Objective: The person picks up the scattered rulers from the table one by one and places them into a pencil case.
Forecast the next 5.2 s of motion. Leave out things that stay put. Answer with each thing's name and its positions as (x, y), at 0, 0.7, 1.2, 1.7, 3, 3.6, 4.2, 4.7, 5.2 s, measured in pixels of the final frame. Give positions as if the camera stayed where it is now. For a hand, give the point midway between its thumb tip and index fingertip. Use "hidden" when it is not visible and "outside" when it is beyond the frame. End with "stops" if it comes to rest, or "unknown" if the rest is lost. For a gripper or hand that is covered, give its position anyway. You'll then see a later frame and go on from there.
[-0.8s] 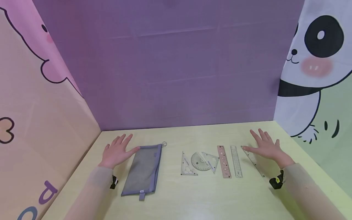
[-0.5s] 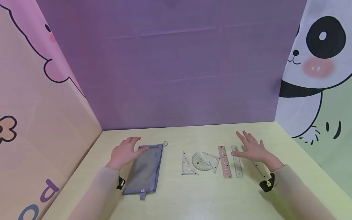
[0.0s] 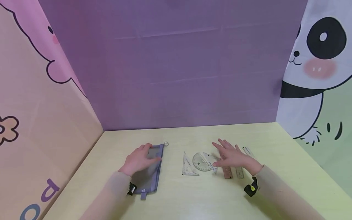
clear narrow set square: (188, 167) (188, 167) (188, 167) (188, 167) (187, 168) (186, 169) (186, 164) (187, 160) (189, 158)
left hand: (153, 151) (155, 161) (151, 162) stops
right hand: (208, 151) (199, 154) (191, 156) (185, 160) (180, 161) (178, 156) (179, 153) (182, 155) (185, 153)

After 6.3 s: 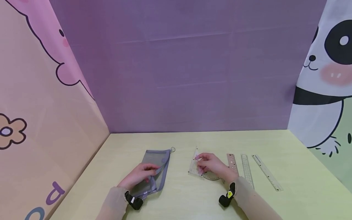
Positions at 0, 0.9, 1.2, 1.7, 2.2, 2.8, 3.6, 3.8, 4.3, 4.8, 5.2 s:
clear narrow set square: (195, 166) (195, 166) (195, 166) (195, 166) (195, 166) (195, 166) (195, 166) (195, 166) (192, 164) (187, 165) (183, 164)
right hand: (191, 160) (191, 160) (191, 160) (191, 160) (191, 160) (191, 159) (191, 160) (191, 160) (189, 158) (184, 158) (180, 157)

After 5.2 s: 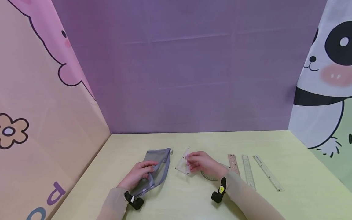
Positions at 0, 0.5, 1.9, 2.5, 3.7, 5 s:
clear narrow set square: (184, 164) (175, 164) (162, 167) (159, 168) (157, 168) hidden
right hand: (181, 158) (172, 158) (161, 164) (157, 164) (159, 167) (156, 172)

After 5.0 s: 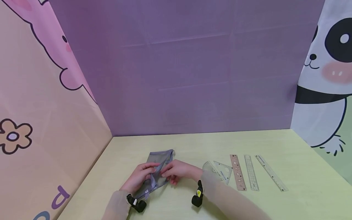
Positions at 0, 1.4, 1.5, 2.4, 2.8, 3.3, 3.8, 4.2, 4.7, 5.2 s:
right hand: (158, 174) (203, 162) (203, 163) (204, 169) (204, 169) (203, 167) (202, 163) (203, 159) stops

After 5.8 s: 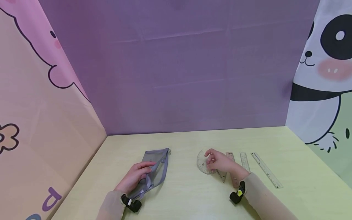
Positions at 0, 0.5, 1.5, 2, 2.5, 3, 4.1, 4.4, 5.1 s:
clear protractor: (206, 161) (205, 160) (204, 161) (204, 161) (201, 160) (194, 159) (177, 161) (173, 162) (164, 164)
right hand: (200, 160) (201, 156) (200, 156) (200, 155) (197, 156) (191, 155) (174, 156) (171, 157) (164, 159)

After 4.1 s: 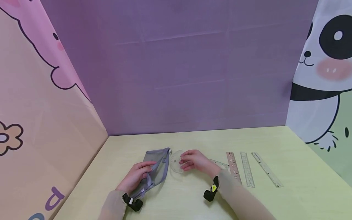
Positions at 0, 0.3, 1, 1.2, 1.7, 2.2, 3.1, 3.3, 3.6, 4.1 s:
clear protractor: (178, 161) (174, 162) (165, 164) (162, 165) (161, 166) (159, 166) (158, 168) (158, 168) (158, 168) hidden
right hand: (175, 156) (172, 157) (165, 160) (163, 160) (162, 163) (161, 163) (161, 165) (160, 165) (161, 165) (160, 162)

